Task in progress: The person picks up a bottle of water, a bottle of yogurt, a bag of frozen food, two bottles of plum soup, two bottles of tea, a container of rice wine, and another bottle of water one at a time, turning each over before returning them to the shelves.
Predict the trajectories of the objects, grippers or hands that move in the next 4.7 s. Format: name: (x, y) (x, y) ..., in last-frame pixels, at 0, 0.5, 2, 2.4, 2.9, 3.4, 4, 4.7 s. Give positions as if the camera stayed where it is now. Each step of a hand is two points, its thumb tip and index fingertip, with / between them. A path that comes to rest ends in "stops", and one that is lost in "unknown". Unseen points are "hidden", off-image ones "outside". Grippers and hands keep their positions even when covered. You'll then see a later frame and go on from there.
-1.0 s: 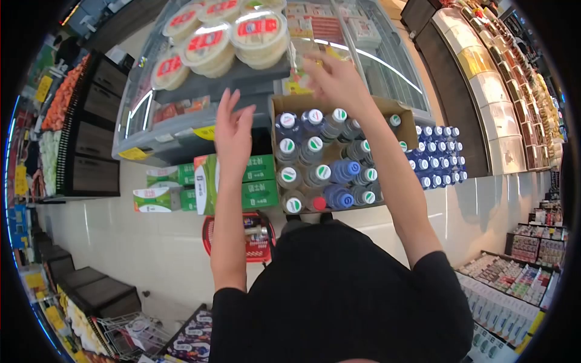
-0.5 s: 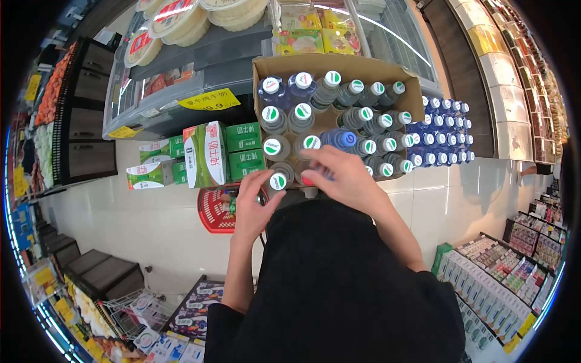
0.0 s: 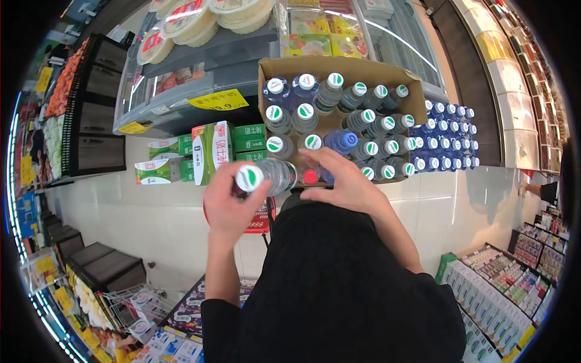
clear water bottle with green label and white cap: (271, 176) (280, 147) (307, 128) (296, 131) (299, 133) (287, 141) (285, 140) (264, 193)
left hand: (267, 181)/(252, 168) (247, 82)/(254, 84) (286, 113)/(312, 110) (286, 120)/(298, 113) (273, 126)/(308, 112) (259, 116)/(301, 114) (275, 117)/(272, 102) (282, 211)/(258, 175)
right hand: (307, 194)/(304, 154) (301, 196)/(291, 161) (313, 191)/(311, 163) (306, 198)/(319, 159) (303, 200)/(307, 164) (303, 202)/(294, 172) (298, 194)/(319, 152) (289, 198)/(290, 168)

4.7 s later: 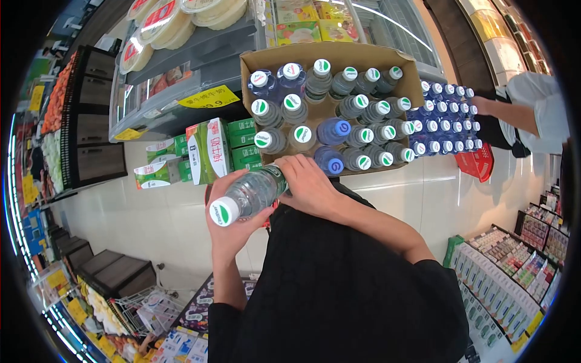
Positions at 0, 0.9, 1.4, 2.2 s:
clear water bottle with green label and white cap: (254, 191) (278, 167) stops
left hand: (272, 210)/(244, 175) (286, 180)/(265, 159) (268, 220)/(270, 228) (243, 214)/(251, 230)
right hand: (282, 194)/(280, 164) (345, 162)/(348, 145) (420, 139)/(415, 132) (376, 135)/(375, 130)

